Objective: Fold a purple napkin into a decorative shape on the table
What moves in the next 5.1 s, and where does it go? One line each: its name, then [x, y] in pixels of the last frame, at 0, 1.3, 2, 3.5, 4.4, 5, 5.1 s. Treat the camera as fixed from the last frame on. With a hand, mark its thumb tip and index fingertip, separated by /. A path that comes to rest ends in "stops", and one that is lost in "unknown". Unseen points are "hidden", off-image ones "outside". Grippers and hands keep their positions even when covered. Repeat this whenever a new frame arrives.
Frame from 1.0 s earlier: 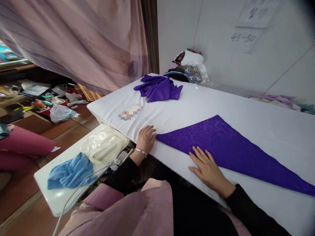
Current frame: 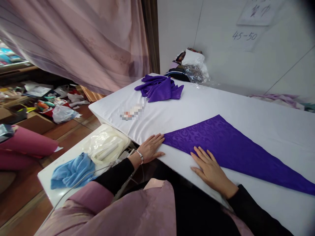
left hand: [164, 155]/[166, 139] [154, 137]/[153, 138] [153, 137]/[158, 139] [150, 137]/[150, 137] [156, 138]/[157, 140] [151, 136]/[150, 137] [150, 136]/[149, 136]

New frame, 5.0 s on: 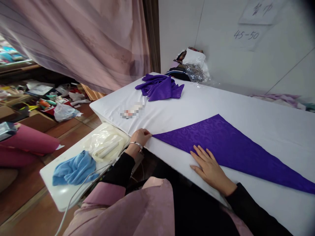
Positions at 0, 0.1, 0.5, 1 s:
left hand: [151, 134]/[150, 136] [150, 134]/[149, 135] [186, 162]/[184, 145] [166, 152]/[164, 136]

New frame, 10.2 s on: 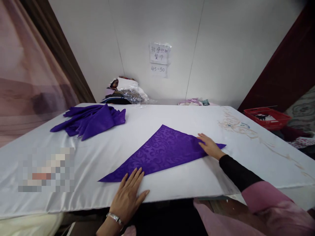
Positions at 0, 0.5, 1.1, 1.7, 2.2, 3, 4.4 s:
left hand: [147, 191]/[145, 172] [146, 191]/[145, 172] [145, 192]/[145, 172] [145, 192]/[144, 173] [144, 191]/[144, 171] [144, 192]/[145, 171] [127, 180]/[127, 168]
right hand: [200, 143]/[196, 138] [162, 137]/[162, 130] [160, 135]/[161, 130] [160, 133]/[161, 128] [158, 137]/[159, 130] unknown

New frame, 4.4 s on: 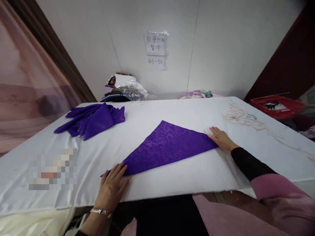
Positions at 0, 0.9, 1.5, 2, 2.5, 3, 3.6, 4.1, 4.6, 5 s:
purple patterned napkin: [163, 144] [163, 146] [161, 151] [159, 140] [160, 141] [160, 140] [159, 137] stops
left hand: [128, 178]/[127, 166] [117, 169]/[114, 173] [114, 175]/[112, 181] [113, 157]/[109, 162] [112, 154]/[112, 152] [112, 153]/[110, 156] [110, 154]/[109, 158] [110, 155]/[110, 156] stops
right hand: [209, 136]/[208, 129] [191, 128]/[190, 125] [163, 124]/[164, 123] [162, 116]/[163, 117] [161, 117]/[163, 119] [162, 117]/[163, 117] [146, 134]/[143, 130] [140, 146]/[136, 138] unknown

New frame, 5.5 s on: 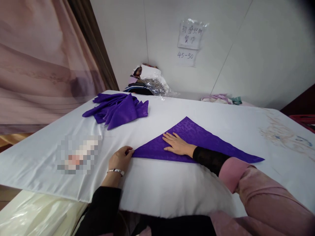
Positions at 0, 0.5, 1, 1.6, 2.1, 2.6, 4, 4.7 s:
purple patterned napkin: [186, 142] [185, 143] [184, 144] [182, 143] [182, 142] [184, 141] [207, 142] [206, 144]
left hand: [132, 150]/[132, 150] [132, 150]/[132, 150] [132, 149]/[131, 150] [131, 149]/[130, 149] [132, 148]/[131, 149] [132, 144]/[131, 142] [198, 156]/[200, 142] [178, 123]/[183, 118]
right hand: [164, 150]/[162, 138] [165, 145]/[164, 134] [176, 139]/[176, 128] [187, 132]/[189, 124] [184, 150]/[182, 137] [177, 170]/[175, 152] [218, 136]/[213, 135] [238, 144]/[231, 144]

